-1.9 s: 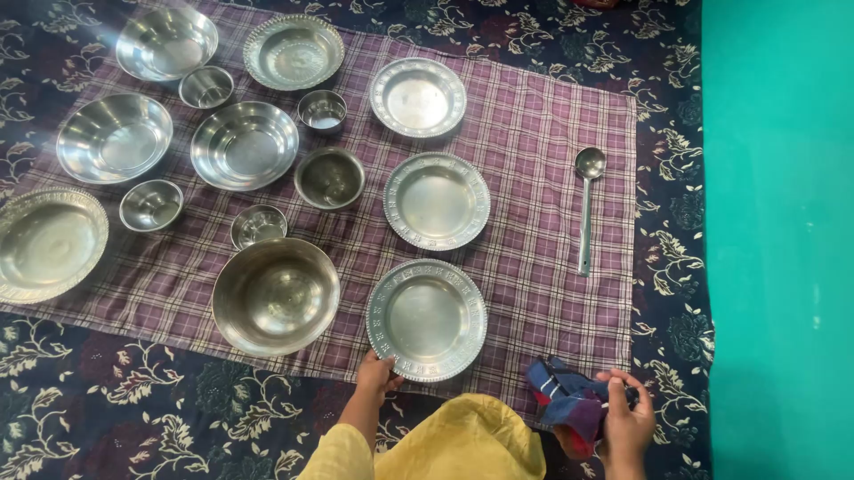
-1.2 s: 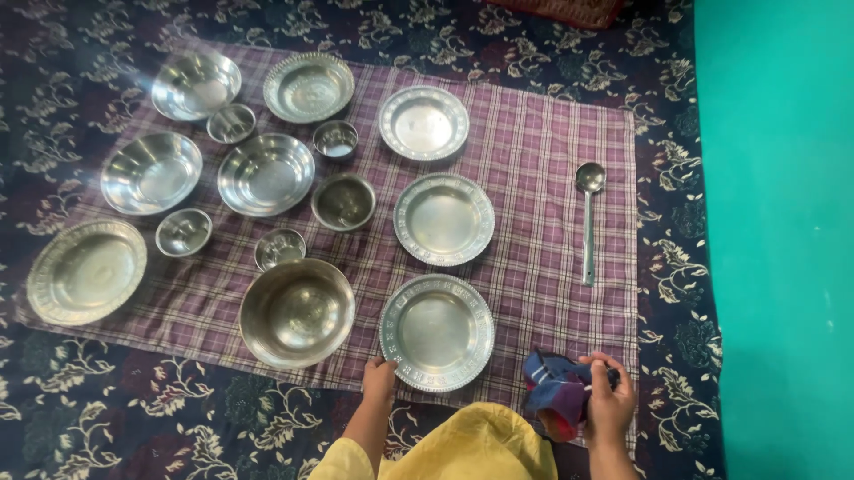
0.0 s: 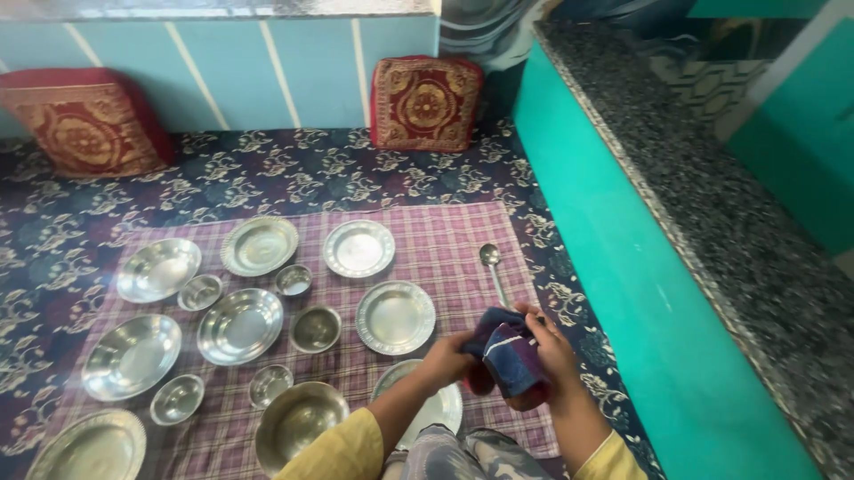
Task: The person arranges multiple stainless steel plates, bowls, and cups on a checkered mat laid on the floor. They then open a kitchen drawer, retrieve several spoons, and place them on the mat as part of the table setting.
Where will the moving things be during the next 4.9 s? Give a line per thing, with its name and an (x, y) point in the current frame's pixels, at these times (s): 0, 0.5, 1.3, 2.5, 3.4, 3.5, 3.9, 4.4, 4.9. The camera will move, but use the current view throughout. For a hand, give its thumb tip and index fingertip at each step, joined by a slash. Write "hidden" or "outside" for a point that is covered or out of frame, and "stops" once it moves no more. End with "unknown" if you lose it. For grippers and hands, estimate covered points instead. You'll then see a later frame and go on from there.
blue and red checked cloth: (508, 356) (570, 357) (785, 307) (806, 328) stops
steel tumbler: hidden outside outside outside outside outside outside outside (813, 422)
left hand: (474, 359)/(480, 334) (553, 343)/(554, 331) (620, 365)/(626, 361) (645, 411)/(651, 407) (670, 418)/(678, 414) (670, 418)/(678, 416) (662, 419)/(669, 414) (659, 421)/(664, 415) (616, 424)/(619, 413)
right hand: (530, 316)/(518, 306) (612, 385)/(621, 338) (795, 346)/(813, 308) outside outside outside outside outside (799, 439)/outside

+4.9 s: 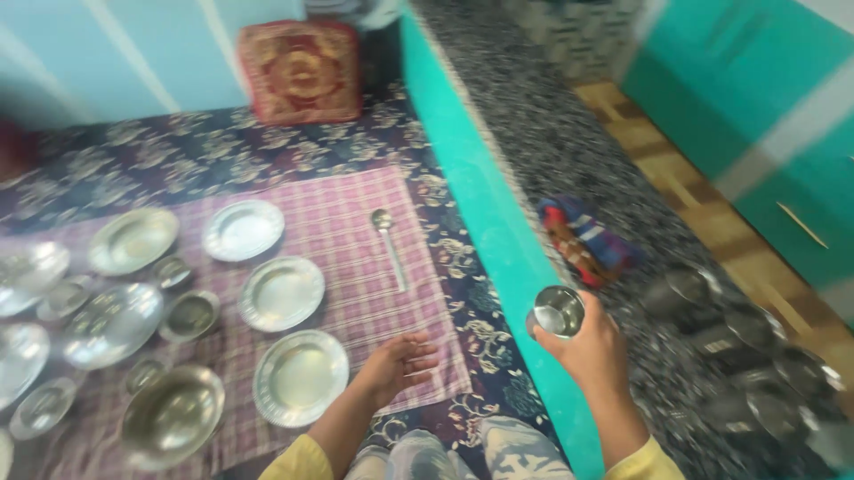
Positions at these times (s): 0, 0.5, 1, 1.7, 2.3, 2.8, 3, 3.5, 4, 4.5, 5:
steel tumbler: (555, 313) (399, 313) (266, 351) (221, 308) (216, 323) (226, 335) (227, 335) (231, 335) (233, 335) (229, 351) (229, 351)
left hand: (414, 347)/(425, 337) (306, 374)/(316, 361) (168, 436)/(183, 419) (138, 428)/(156, 414) (159, 468)/(159, 463) (211, 477)/(206, 459) (218, 477)/(213, 458) (205, 478)/(205, 455) (201, 471)/(200, 455) (212, 479)/(206, 461) outside
right hand: (536, 329)/(580, 293) (387, 337)/(416, 287) (260, 378)/(280, 317) (222, 333)/(222, 286) (217, 341)/(217, 306) (226, 349)/(227, 318) (228, 349)/(226, 319) (232, 348)/(230, 318) (233, 350)/(232, 317) (233, 353)/(235, 311) (252, 373)/(272, 330)

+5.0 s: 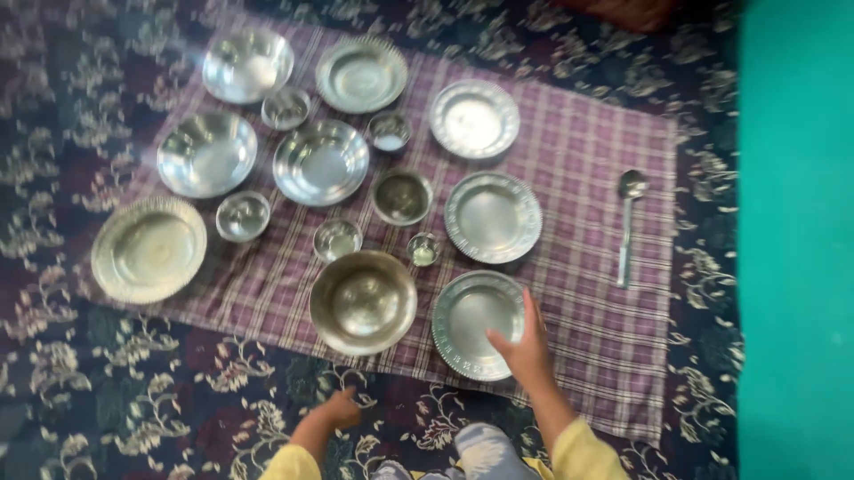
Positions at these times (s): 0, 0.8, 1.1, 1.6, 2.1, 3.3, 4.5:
steel tumbler: hidden outside outside outside outside outside (367, 369)
left hand: (358, 413)/(363, 389) (644, 445)/(671, 396) outside/(778, 466) outside outside outside/(625, 470) (283, 435)/(276, 380)
right hand: (487, 333)/(527, 290) outside outside outside outside outside (346, 446)/(360, 338)

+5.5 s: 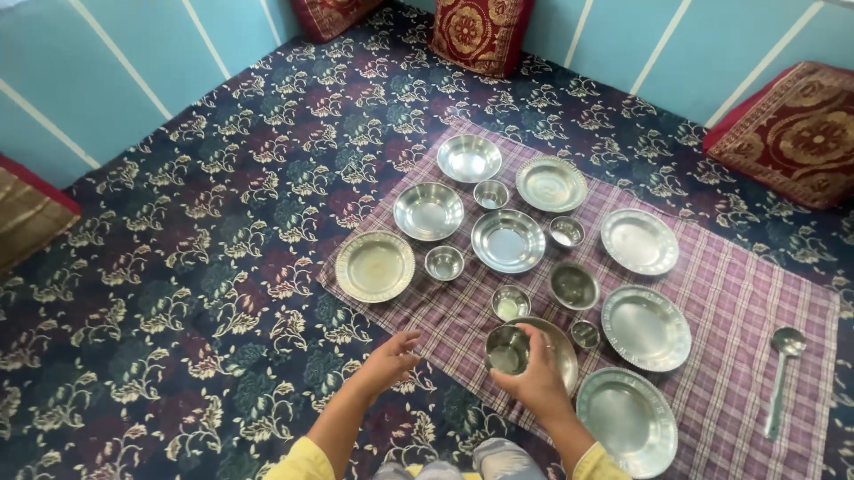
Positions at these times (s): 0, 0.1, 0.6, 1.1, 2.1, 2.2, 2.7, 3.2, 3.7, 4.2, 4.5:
steel tumbler: (507, 351) (504, 346) (494, 303) (484, 286) (483, 284) (483, 286) (479, 296) stops
left hand: (417, 359)/(418, 331) (415, 358)/(415, 331) (411, 368)/(399, 340) (423, 390)/(416, 363) (426, 391)/(415, 369) (426, 391)/(415, 369) (414, 385)/(407, 367) (414, 373)/(411, 348) (435, 381)/(444, 349) (595, 459)/(616, 428) outside
right hand: (494, 374)/(522, 328) (491, 367)/(516, 319) (487, 314)/(501, 280) (476, 297)/(487, 271) (472, 294)/(487, 267) (472, 296)/(487, 267) (465, 300)/(482, 275) (478, 348)/(500, 318) (545, 399)/(584, 376) outside outside

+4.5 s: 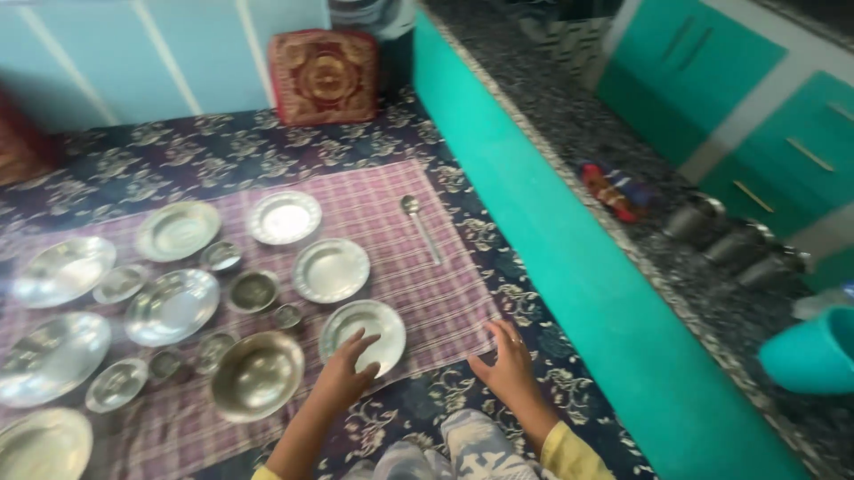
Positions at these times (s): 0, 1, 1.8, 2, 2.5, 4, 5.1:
steel tumbler: (693, 216) (693, 216) (693, 216) (693, 216) (691, 210) (427, 219) (368, 217)
left hand: (376, 366)/(376, 334) (460, 293)/(469, 271) (508, 311)/(507, 290) (497, 321)/(493, 301) (492, 320)/(488, 299) (315, 324)/(308, 309) (310, 340)/(280, 360)
right hand: (472, 355)/(488, 322) (629, 309)/(672, 299) (674, 208)/(734, 201) (674, 202)/(734, 197) (680, 204)/(727, 193) (419, 226)/(428, 192) (363, 222)/(365, 199)

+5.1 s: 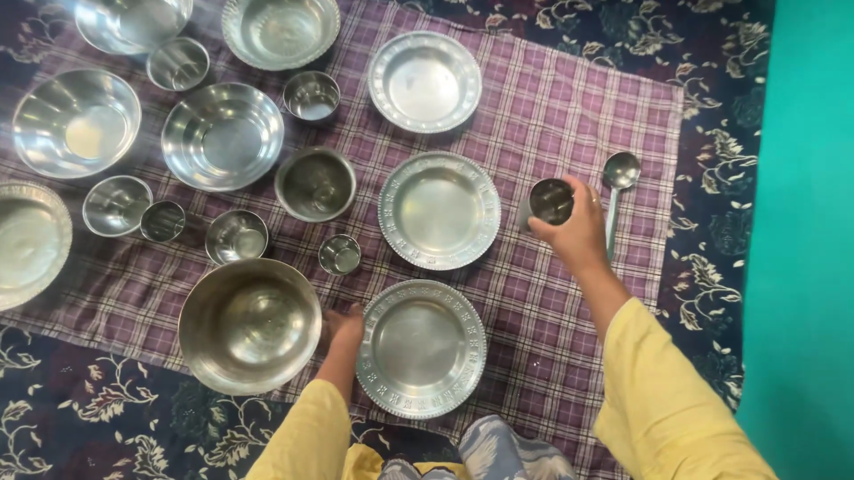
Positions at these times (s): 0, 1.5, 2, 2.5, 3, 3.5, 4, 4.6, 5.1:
steel tumbler: (547, 204) (514, 133) (515, 137) (513, 147) stops
left hand: (360, 305)/(313, 305) (377, 295)/(318, 306) (376, 295)/(316, 306) (374, 297)/(315, 308) (350, 304)/(316, 302) (353, 349)/(351, 339) (433, 421)/(436, 392) outside outside
right hand: (532, 222)/(568, 177) (502, 145)/(530, 112) (503, 149)/(533, 115) (539, 169)/(583, 155) (597, 332)/(624, 318) outside/(689, 461) outside unknown

